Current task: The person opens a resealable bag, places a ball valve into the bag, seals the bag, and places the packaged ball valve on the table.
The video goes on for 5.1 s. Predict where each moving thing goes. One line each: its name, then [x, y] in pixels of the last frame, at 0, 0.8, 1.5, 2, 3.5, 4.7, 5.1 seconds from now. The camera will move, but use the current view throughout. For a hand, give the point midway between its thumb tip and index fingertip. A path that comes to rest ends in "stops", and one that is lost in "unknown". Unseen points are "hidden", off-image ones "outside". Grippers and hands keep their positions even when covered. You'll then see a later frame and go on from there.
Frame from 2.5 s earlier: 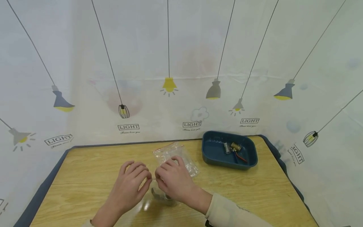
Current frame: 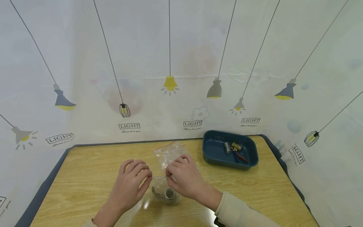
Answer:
right hand: [170, 173] [171, 172] [174, 172] [174, 171] [178, 170] [182, 171] [182, 171]

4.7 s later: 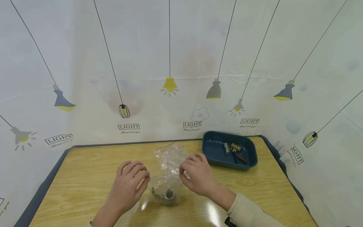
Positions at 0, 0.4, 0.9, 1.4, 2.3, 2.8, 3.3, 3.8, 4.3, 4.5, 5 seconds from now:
right hand: [181, 172] [182, 171] [183, 172] [184, 171] [185, 171] [156, 174] [155, 173] [156, 174] [161, 175] [165, 174] [172, 172]

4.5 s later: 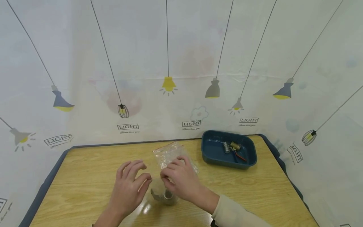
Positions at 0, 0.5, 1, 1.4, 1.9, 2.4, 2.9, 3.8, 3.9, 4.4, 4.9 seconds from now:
left hand: [153, 177] [150, 175] [149, 175] [149, 174] [150, 174] [150, 174] [148, 175] [147, 175] [146, 175] [143, 175] [150, 179]
right hand: [165, 174] [171, 171] [181, 170] [183, 169] [185, 169] [185, 170] [181, 173] [173, 187] [173, 187] [172, 189] [183, 188]

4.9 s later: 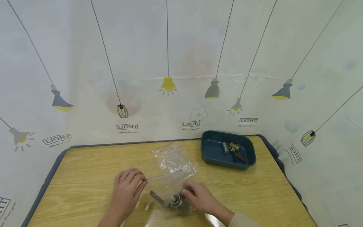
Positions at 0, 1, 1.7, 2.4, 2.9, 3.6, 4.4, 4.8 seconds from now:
clear resealable bag containing a silver ball valve: [170, 194] [192, 192] [211, 190] [217, 189] stops
left hand: [149, 179] [144, 185] [140, 191] [141, 192] [142, 192] [150, 185] [158, 163] [156, 153]
right hand: [182, 188] [206, 187] [220, 186] [226, 181] [226, 171] [196, 173] [183, 176] [183, 176]

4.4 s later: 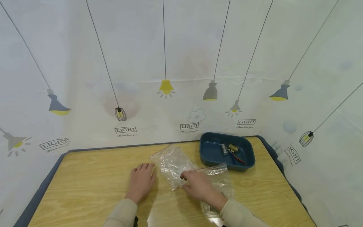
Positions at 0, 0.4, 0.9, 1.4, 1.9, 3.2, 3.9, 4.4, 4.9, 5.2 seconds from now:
empty clear resealable bag: [174, 166] [174, 166] [175, 165] [175, 168] [175, 171] [173, 175] stops
left hand: [157, 166] [155, 156] [161, 158] [159, 162] [157, 159] [152, 166] [150, 171] [151, 167] [156, 163] [157, 162]
right hand: [182, 178] [182, 178] [182, 179] [181, 181] [181, 183] [180, 181] [180, 183] [179, 183] [175, 179] [172, 178]

